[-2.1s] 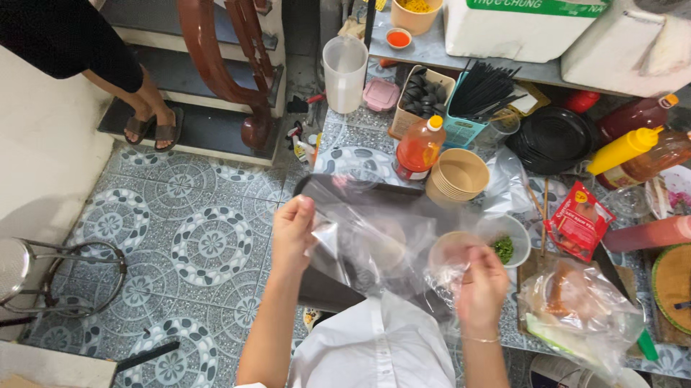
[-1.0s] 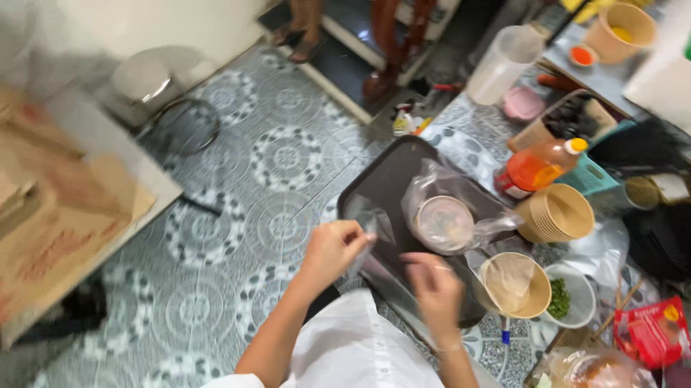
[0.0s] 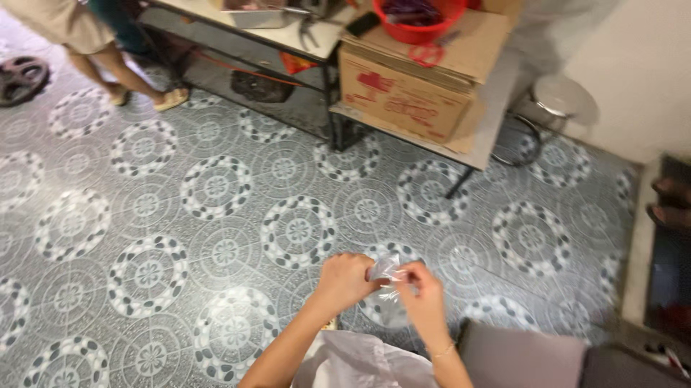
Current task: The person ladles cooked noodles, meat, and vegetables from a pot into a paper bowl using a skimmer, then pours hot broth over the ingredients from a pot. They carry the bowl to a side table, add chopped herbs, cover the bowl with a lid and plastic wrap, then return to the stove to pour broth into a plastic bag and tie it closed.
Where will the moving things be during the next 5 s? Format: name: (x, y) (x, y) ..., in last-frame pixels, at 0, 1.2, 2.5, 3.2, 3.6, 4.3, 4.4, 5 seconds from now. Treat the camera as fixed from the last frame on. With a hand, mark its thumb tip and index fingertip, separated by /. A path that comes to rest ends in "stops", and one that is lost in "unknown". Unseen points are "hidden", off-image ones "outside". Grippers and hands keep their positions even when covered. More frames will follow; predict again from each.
clear plastic bag: (389, 282) (269, 132) (252, 66) (259, 39) outside outside outside outside
metal pot gripper: hidden (310, 38) (310, 38) (324, 40) outside outside (295, 0) (306, 2)
left hand: (382, 285)/(362, 282) (251, 124)/(247, 131) (240, 50)/(241, 50) (249, 22)/(248, 23) outside outside outside outside
right hand: (398, 279)/(400, 278) (286, 134)/(287, 129) (318, 75)/(321, 68) (311, 48)/(315, 42) outside outside (274, 5)/(279, 4) (287, 8)/(292, 5)

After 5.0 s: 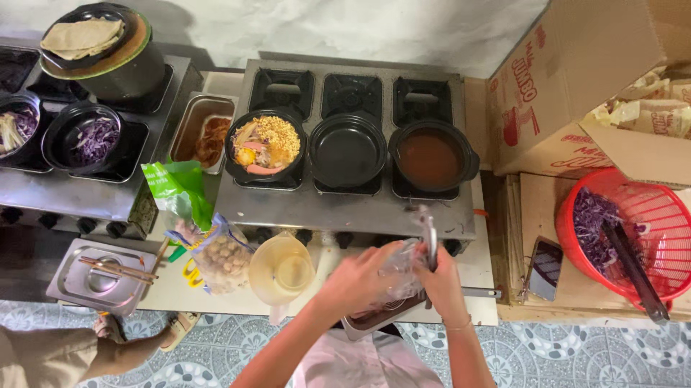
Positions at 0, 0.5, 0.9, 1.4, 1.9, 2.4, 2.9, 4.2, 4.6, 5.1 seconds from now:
clear plastic bag: (399, 275) (407, 265) (395, 257) (372, 276) (384, 282) (373, 288) (379, 320) (290, 379) stops
metal pot gripper: (430, 239) (443, 225) (434, 225) (444, 211) (440, 206) (450, 206) (456, 240) (388, 298) stops
black ceramic pot: (432, 156) (432, 156) (432, 156) (432, 156) (432, 156) (433, 157) (424, 185) (344, 231) stops
left hand: (385, 278)/(386, 271) (389, 282)/(395, 258) (377, 244)/(380, 236) (348, 272)/(348, 259) (362, 281)/(362, 268) (352, 290)/(350, 279) (357, 318)/(359, 309) (267, 368)/(268, 363) stops
right hand: (414, 263)/(419, 257) (426, 251)/(431, 239) (421, 249)/(422, 240) (432, 208)/(433, 209) (434, 204)/(431, 199) (442, 217)/(438, 207) (456, 265)/(450, 251) (388, 330)/(389, 323) (384, 332)/(391, 302) (386, 337)/(390, 305)

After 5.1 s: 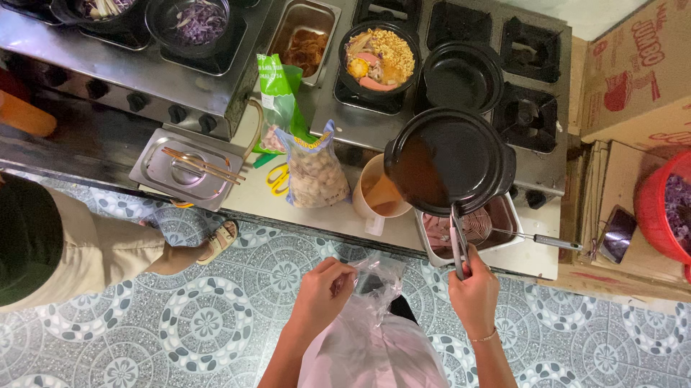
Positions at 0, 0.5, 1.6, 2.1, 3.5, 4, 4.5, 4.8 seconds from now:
clear plastic bag: (377, 286) (368, 283) (377, 277) (426, 260) (405, 269) (359, 257) (341, 246) (350, 247)
metal pot gripper: (458, 241) (451, 242) (460, 247) (524, 217) (441, 248) (445, 254) stops
black ceramic pot: (448, 162) (438, 165) (437, 173) (527, 146) (544, 99) stops
left hand: (353, 278)/(354, 274) (346, 272)/(346, 268) (354, 265)/(355, 260) (405, 246)/(404, 242) (377, 262)/(378, 256) (340, 260)/(342, 239) (323, 244)/(319, 222) (335, 245)/(329, 218)
right hand: (456, 272)/(464, 244) (453, 273)/(469, 244) (459, 275)/(463, 258) (511, 234)/(510, 234) (441, 260)/(440, 242) (380, 295)/(366, 281) (389, 259)/(388, 246) (367, 227)/(364, 218)

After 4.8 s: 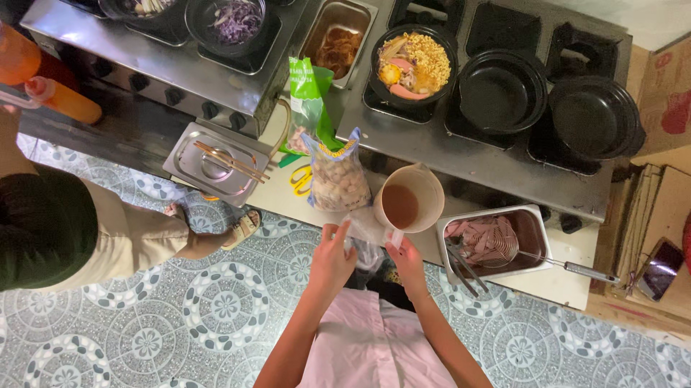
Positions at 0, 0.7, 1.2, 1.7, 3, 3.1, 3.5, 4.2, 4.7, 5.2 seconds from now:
clear plastic bag: (366, 254) (377, 244) (388, 230) (377, 234) (387, 228) (386, 228) hidden hidden hidden hidden
translucent plastic pitcher: (410, 200) (436, 226) (429, 270) (409, 255) (412, 243) (411, 243) (410, 240) (408, 236) (410, 232) (412, 229)
left hand: (352, 250)/(348, 224) (376, 209)/(374, 208) (389, 215)/(390, 212) (385, 228)/(387, 226) (391, 227)/(391, 228) (391, 227)/(390, 228) (391, 226)/(390, 226) (391, 224)/(391, 223) (393, 223)/(394, 222) (393, 220)/(396, 220)
right hand: (385, 236)/(382, 226) (469, 271)/(473, 261) (439, 308)/(449, 309) (404, 290)/(417, 299) (405, 275)/(420, 287) (405, 274)/(419, 286) (404, 270)/(419, 280) (405, 263)/(423, 277) (405, 258)/(425, 274) (407, 253)/(426, 268)

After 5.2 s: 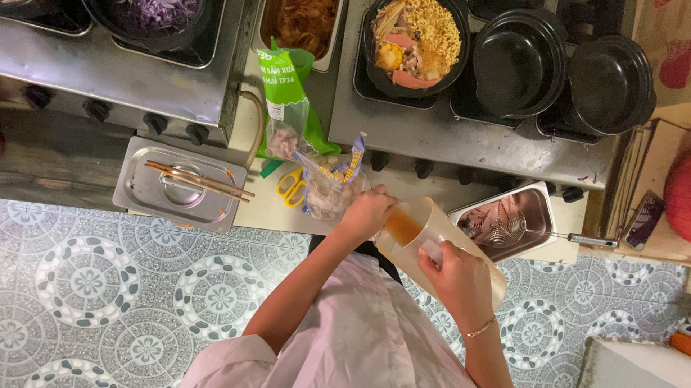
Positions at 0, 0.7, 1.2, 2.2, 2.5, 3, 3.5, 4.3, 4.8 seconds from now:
translucent plastic pitcher: (436, 247) (438, 244) (437, 245) (437, 204) (436, 208) (526, 241) (522, 251) (510, 260) (510, 260)
left hand: (394, 207)/(396, 205) (399, 205)/(398, 208) (400, 202)/(397, 208) (369, 192)/(368, 189) (363, 190)/(361, 190) (362, 187)/(360, 186) (371, 188)/(369, 188) (370, 188)/(370, 185) (361, 185)/(360, 183)
right hand: (421, 252)/(442, 264) (420, 248)/(442, 259) (415, 247)/(438, 254) (424, 244)/(419, 237) (424, 247)/(421, 239) (477, 285)/(482, 274) (475, 282)/(478, 272) (374, 269)/(374, 255) (385, 249)/(387, 246)

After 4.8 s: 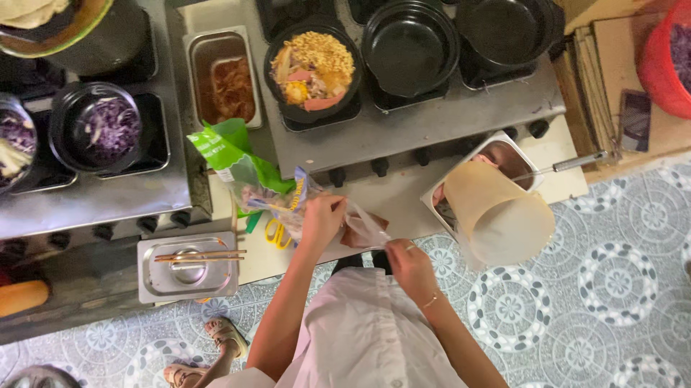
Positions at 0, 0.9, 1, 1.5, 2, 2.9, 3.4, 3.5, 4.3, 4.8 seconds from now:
clear plastic bag: (365, 228) (372, 227) (371, 224) (368, 228) (372, 226) (374, 223) (375, 223) (376, 224) (377, 218) (367, 220)
left hand: (344, 202)/(344, 201) (368, 231)/(370, 228) (364, 225)/(363, 221) (367, 227)/(365, 215) (367, 233)/(367, 224) (371, 230)/(370, 220) (364, 228)/(363, 220) (365, 231)/(364, 221) (376, 220)/(370, 213) (361, 227)/(364, 204)
right hand: (389, 251)/(389, 248) (383, 232)/(382, 224) (384, 232)/(384, 216) (371, 229)/(378, 228) (374, 231)/(383, 228) (388, 226)/(384, 211) (395, 226)/(391, 217) (397, 225)/(394, 211) (376, 228)/(379, 218) (376, 218)/(369, 208)

